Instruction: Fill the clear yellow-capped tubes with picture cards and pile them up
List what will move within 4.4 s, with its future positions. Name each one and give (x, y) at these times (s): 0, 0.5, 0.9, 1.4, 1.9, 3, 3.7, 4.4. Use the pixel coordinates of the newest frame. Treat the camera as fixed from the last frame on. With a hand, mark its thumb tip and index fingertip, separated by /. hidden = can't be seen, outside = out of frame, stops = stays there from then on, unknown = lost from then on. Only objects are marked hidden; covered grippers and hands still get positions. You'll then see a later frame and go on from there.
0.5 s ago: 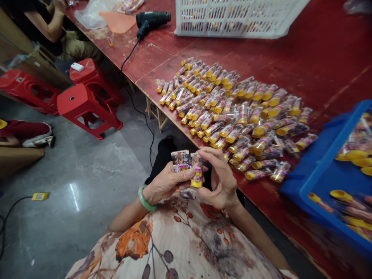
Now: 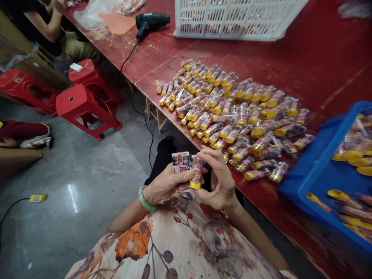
stack of picture cards: (181, 162) (182, 156) (180, 157) (174, 154) (180, 161) (189, 166) (192, 166) (210, 162)
clear yellow-capped tube: (196, 172) (197, 164) (194, 162) (190, 156) (197, 164) (210, 172) (211, 174) (229, 171)
left hand: (197, 171)/(203, 173) (199, 173)/(196, 170) (194, 168)/(196, 168) (191, 161)/(193, 160) (201, 170)/(199, 168) (212, 177)/(210, 176) (210, 178)/(205, 177) (237, 178)/(227, 176)
right hand: (199, 182)/(201, 155) (198, 174)/(201, 148) (196, 174)/(198, 146) (198, 170)/(202, 161) (205, 177)/(203, 174) (230, 159)/(221, 142) (214, 163)/(211, 159) (226, 187)/(241, 177)

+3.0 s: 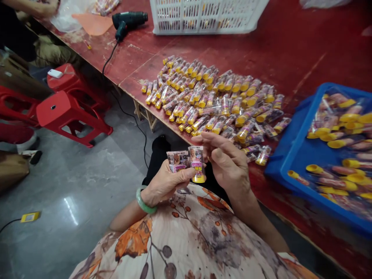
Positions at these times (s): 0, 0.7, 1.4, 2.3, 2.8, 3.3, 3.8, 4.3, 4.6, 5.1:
stack of picture cards: (178, 161) (181, 162) (196, 155) (224, 145) (238, 146) (236, 146) (230, 144) (229, 142) (243, 157) (244, 158)
clear yellow-capped tube: (197, 164) (199, 167) (214, 161) (246, 156) (258, 154) (256, 151) (250, 150) (249, 148) (270, 167) (284, 164)
left hand: (199, 169)/(199, 168) (198, 171)/(195, 171) (220, 166)/(213, 167) (250, 155)/(232, 162) (267, 157)/(243, 162) (263, 156)/(243, 163) (256, 150)/(235, 159) (253, 151)/(236, 158) (267, 174)/(257, 172) (271, 177)/(258, 170)
right hand: (214, 150)/(204, 135) (200, 156)/(197, 152) (215, 177)/(225, 165) (247, 175)/(263, 162) (257, 168)/(272, 162) (256, 166)/(270, 160) (252, 164)/(263, 159) (252, 169)/(265, 157) (297, 162)/(290, 152) (300, 159)/(308, 152)

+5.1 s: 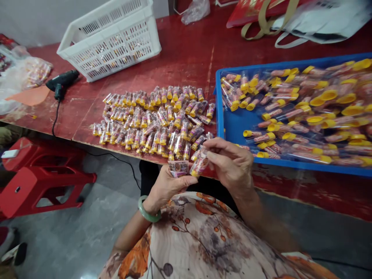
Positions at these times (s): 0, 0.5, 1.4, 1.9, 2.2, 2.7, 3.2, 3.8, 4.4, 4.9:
stack of picture cards: (178, 168) (164, 163) (170, 157) (162, 156) (162, 157) (166, 160) (168, 163) (169, 165) (167, 163) (165, 168)
clear yellow-capped tube: (200, 162) (196, 156) (189, 168) (183, 159) (183, 159) (183, 160) (184, 162) (184, 163) (183, 161) (181, 166)
left hand: (197, 177)/(196, 171) (186, 166)/(183, 171) (188, 163)/(184, 166) (178, 155)/(175, 167) (179, 157)/(176, 169) (181, 162)/(179, 169) (186, 168)/(177, 175) (186, 169)/(178, 176) (183, 166)/(177, 171) (181, 172)/(181, 173)
right hand: (207, 153)/(207, 146) (210, 150)/(208, 143) (192, 156)/(189, 155) (190, 181)/(195, 173) (192, 174)/(190, 170) (193, 171)/(191, 170) (194, 175)/(191, 171) (194, 174)/(192, 174) (195, 175)/(192, 173) (183, 182)/(182, 152)

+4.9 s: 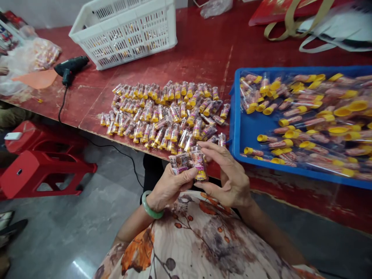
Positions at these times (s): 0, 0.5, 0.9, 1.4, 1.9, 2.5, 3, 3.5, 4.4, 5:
stack of picture cards: (180, 164) (177, 163) (170, 164) (146, 154) (140, 156) (151, 140) (157, 146) (161, 154) (162, 154) (180, 153)
clear yellow-capped tube: (199, 164) (194, 166) (186, 168) (170, 144) (184, 91) (165, 138) (172, 142) (175, 151) (187, 100) hidden
left hand: (199, 169)/(196, 171) (195, 170)/(195, 167) (187, 171)/(188, 170) (156, 153)/(167, 156) (149, 155)/(156, 157) (165, 141)/(168, 143) (171, 148)/(174, 147) (175, 159)/(179, 152) (169, 153)/(175, 155) (191, 157)/(190, 159)
right hand: (199, 180)/(204, 148) (198, 177)/(198, 152) (191, 177)/(186, 154) (175, 151)/(165, 129) (184, 99)/(181, 77) (178, 146)/(158, 124) (182, 153)/(169, 133) (178, 149)/(176, 140) (185, 99)/(187, 99) (269, 108)/(267, 109)

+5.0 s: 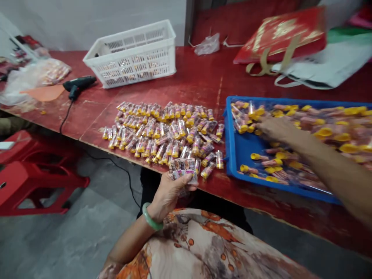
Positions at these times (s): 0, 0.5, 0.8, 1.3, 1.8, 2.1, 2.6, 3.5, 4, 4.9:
stack of picture cards: (183, 169) (177, 168) (169, 171) (168, 177) (155, 179) (161, 179) (149, 180) (148, 184) (148, 191) (147, 195)
clear yellow-capped tube: (260, 129) (221, 213) (212, 233) (191, 171) (192, 164) (185, 166) (188, 195) (173, 188) (160, 182) (159, 185)
single picture card: hidden hidden hidden (179, 174) (181, 180) (176, 179) (162, 176) (160, 178) (153, 179) (157, 181)
left hand: (194, 174)/(192, 175) (187, 172)/(185, 172) (178, 175)/(178, 174) (181, 182)/(182, 179) (163, 177)/(163, 177) (174, 179)/(171, 182) (162, 173)/(158, 182) (159, 177)/(157, 187) (162, 184)/(161, 184) (160, 194)/(160, 199)
right hand: (258, 130)/(256, 131) (222, 214)/(222, 209) (209, 235)/(205, 234) (178, 176)/(187, 173) (181, 176)/(185, 165) (174, 176)/(177, 165) (188, 196)/(183, 187) (180, 193)/(174, 193) (167, 193)/(160, 190) (169, 193)/(164, 194)

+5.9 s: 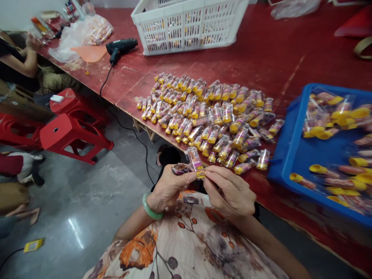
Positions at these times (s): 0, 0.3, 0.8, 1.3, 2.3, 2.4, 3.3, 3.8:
stack of picture cards: (181, 169) (182, 169) (182, 169) (182, 167) (165, 148) (164, 147) (196, 155) (188, 150)
clear yellow-capped tube: (196, 163) (195, 161) (195, 160) (197, 162) (208, 88) (205, 87) hidden hidden
single picture card: (195, 159) (194, 158) (194, 157) (197, 158) (210, 86) (207, 84) hidden hidden
clear yellow-capped tube: hidden hidden hidden hidden hidden hidden (355, 116) (222, 157)
left hand: (200, 174)/(197, 176) (201, 175)/(199, 174) (201, 175)/(197, 175) (195, 169)/(185, 179) (172, 147)/(177, 151) (172, 150)/(175, 148) (205, 151)/(204, 153) (200, 148)/(198, 147)
right hand: (206, 175)/(204, 175) (207, 174)/(205, 174) (207, 173)/(204, 175) (203, 175)/(202, 176) (207, 93)/(211, 78) (202, 91)/(206, 77) (350, 103)/(363, 119) (208, 159)/(218, 155)

